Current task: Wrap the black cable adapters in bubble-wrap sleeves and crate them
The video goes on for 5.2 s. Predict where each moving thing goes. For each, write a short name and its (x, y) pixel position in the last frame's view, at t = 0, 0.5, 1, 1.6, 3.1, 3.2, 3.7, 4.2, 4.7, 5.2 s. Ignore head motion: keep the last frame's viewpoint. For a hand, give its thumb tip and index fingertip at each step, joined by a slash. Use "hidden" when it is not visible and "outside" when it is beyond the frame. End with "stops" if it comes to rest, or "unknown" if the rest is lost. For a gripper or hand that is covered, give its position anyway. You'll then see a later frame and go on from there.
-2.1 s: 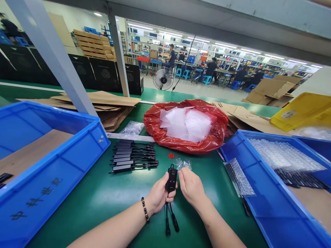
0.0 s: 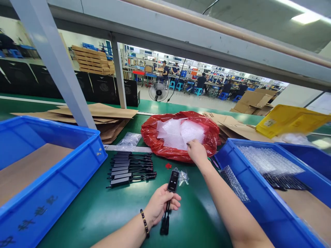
black cable adapter: (173, 183) (172, 184) (178, 191) (176, 186) (177, 197) (171, 192) (215, 195) (232, 191) (229, 190) (229, 190)
bubble-wrap sleeve: hidden (184, 138) (196, 169) (182, 174) (181, 200) (176, 191) (212, 189) (228, 183) (227, 186) (227, 186)
green-handled pick tool: hidden hidden (199, 194) (197, 201) hidden (187, 189) (190, 185) (193, 181) (196, 177) (194, 191)
left hand: (177, 192)/(174, 191) (176, 193)/(174, 192) (179, 202)/(178, 199) (178, 196)/(172, 178) (184, 209)/(184, 204) (180, 200)/(181, 194) (182, 200)/(181, 197) (182, 199)/(181, 199) (185, 221)/(182, 225) (183, 227)/(181, 233)
right hand: (188, 146)/(186, 145) (179, 143)/(180, 141) (198, 167)/(199, 174) (183, 185)/(185, 192) (183, 182)/(188, 194) (177, 186)/(179, 193) (212, 185)/(214, 191) (230, 179)/(232, 181) (169, 174)/(170, 177) (145, 182)/(146, 186)

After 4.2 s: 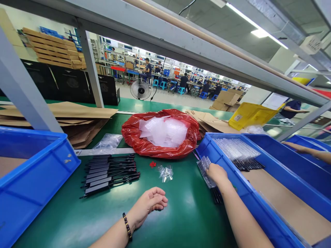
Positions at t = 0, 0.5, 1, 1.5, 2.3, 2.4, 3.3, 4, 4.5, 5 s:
black cable adapter: (98, 188) (98, 188) (101, 193) (151, 178) (152, 189) (154, 190) (156, 192) (156, 192) (152, 186) (153, 182)
green-handled pick tool: (175, 176) (177, 172) (176, 185) (175, 200) hidden hidden hidden hidden (192, 181) (185, 161)
left hand: (165, 195)/(164, 195) (168, 215)/(166, 219) (166, 221)/(165, 227) (151, 181)/(153, 184) (147, 179)/(158, 182) (150, 180)/(159, 186) (153, 182)/(159, 188) (153, 182)/(159, 188) (158, 192)/(156, 187) (159, 190)/(156, 188)
right hand: (208, 169)/(210, 170) (152, 172)/(153, 176) (126, 185)/(127, 189) (163, 193)/(166, 196) (166, 180)/(166, 185) (166, 179)/(166, 186) (162, 180)/(164, 190) (161, 180)/(164, 191) (168, 172)/(170, 176) (162, 139)/(159, 136)

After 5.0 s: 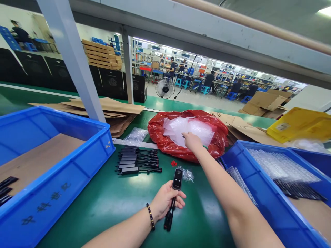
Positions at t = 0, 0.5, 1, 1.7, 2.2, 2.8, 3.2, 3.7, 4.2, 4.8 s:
black cable adapter: (177, 180) (178, 182) (185, 191) (182, 183) (183, 186) (183, 187) (183, 195) (177, 191) (206, 194) (234, 193)
bubble-wrap sleeve: (189, 138) (194, 146) (193, 167) (190, 168) (190, 176) (190, 180) (185, 196) (178, 189) (204, 187) (230, 186)
green-handled pick tool: (210, 167) (204, 144) (203, 179) (204, 203) (206, 204) (207, 205) (203, 203) (190, 191) (226, 199) (266, 208)
left hand: (182, 191)/(178, 187) (183, 191)/(180, 188) (187, 201)/(184, 180) (184, 192)/(183, 184) (185, 192)/(183, 192) (187, 198)/(188, 187) (190, 206)/(189, 202) (186, 200)/(186, 193) (187, 200)/(187, 196) (188, 201)/(187, 198)
right hand: (186, 139)/(183, 135) (196, 143)/(199, 137) (194, 172)/(204, 158) (188, 178)/(192, 187) (189, 188)/(194, 197) (189, 193)/(189, 202) (188, 181)/(193, 192) (180, 187)/(184, 194) (204, 183)/(208, 193) (231, 181)/(231, 183)

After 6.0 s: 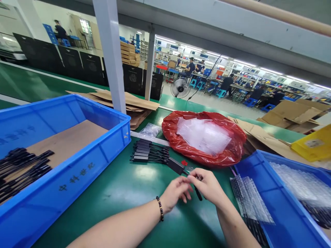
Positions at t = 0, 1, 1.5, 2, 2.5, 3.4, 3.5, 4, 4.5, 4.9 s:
black cable adapter: (176, 166) (189, 186) (191, 187) (191, 188) (191, 188) (192, 178) (192, 179) (190, 178) (199, 191) (203, 197)
bubble-wrap sleeve: hidden hidden hidden hidden hidden hidden hidden (209, 136) (210, 162) (214, 169)
green-handled pick tool: hidden hidden hidden hidden hidden (209, 161) (207, 150) (205, 137) (223, 174) (229, 182)
left hand: (191, 185)/(191, 187) (185, 175)/(192, 188) (186, 177)/(193, 194) (186, 177)/(193, 192) (186, 177)/(193, 190) (195, 189)/(191, 186) (195, 189)/(191, 186) (193, 189)/(190, 186) (197, 204)/(197, 198) (198, 208)/(199, 202)
right hand: (187, 176)/(188, 181) (201, 182)/(198, 189) (198, 181)/(195, 188) (197, 180)/(196, 189) (197, 179)/(195, 187) (206, 160)/(206, 161) (205, 150)/(203, 150) (207, 139)/(208, 135) (217, 163)/(222, 156) (223, 171)/(228, 164)

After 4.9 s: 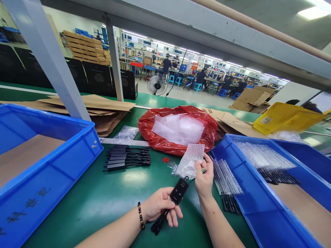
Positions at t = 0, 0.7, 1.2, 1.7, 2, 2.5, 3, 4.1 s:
black cable adapter: (178, 192) (169, 180) (175, 179) (172, 191) (170, 190) (192, 183) hidden (215, 182)
bubble-wrap sleeve: (190, 161) (174, 168) (180, 172) (176, 193) (174, 188) (192, 179) hidden (213, 177)
green-handled pick tool: (204, 170) (191, 196) (194, 194) (190, 194) (185, 178) hidden hidden hidden
left hand: (177, 204)/(179, 198) (172, 182)/(171, 182) (175, 190)/(177, 181) (180, 202)/(181, 194) (177, 195)/(178, 189) (178, 194)/(177, 189) (178, 195)/(177, 191) (179, 208)/(175, 209)
right hand: (197, 162)/(202, 154) (175, 177)/(177, 184) (179, 181)/(181, 189) (179, 174)/(183, 184) (175, 175)/(178, 183) (193, 177)/(197, 187) unknown

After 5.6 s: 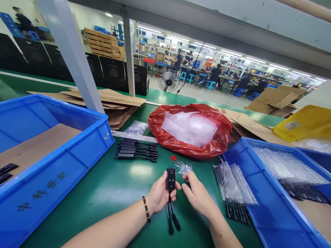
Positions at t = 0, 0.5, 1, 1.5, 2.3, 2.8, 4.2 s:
black cable adapter: (171, 180) (176, 184) (177, 185) (174, 181) (175, 177) (176, 179) (185, 182)
bubble-wrap sleeve: hidden hidden hidden hidden (176, 129) (193, 139) (189, 174)
left hand: (167, 170)/(177, 175) (174, 174)/(178, 185) (174, 175)/(178, 184) (173, 174)/(175, 181) (181, 186)/(177, 183) (181, 188)/(180, 185) (184, 191)/(182, 187)
right hand: (183, 184)/(183, 183) (185, 176)/(184, 183) (184, 175)/(183, 184) (188, 170)/(191, 181) (178, 131)/(180, 125) (191, 141)/(194, 147) (188, 185)/(188, 190)

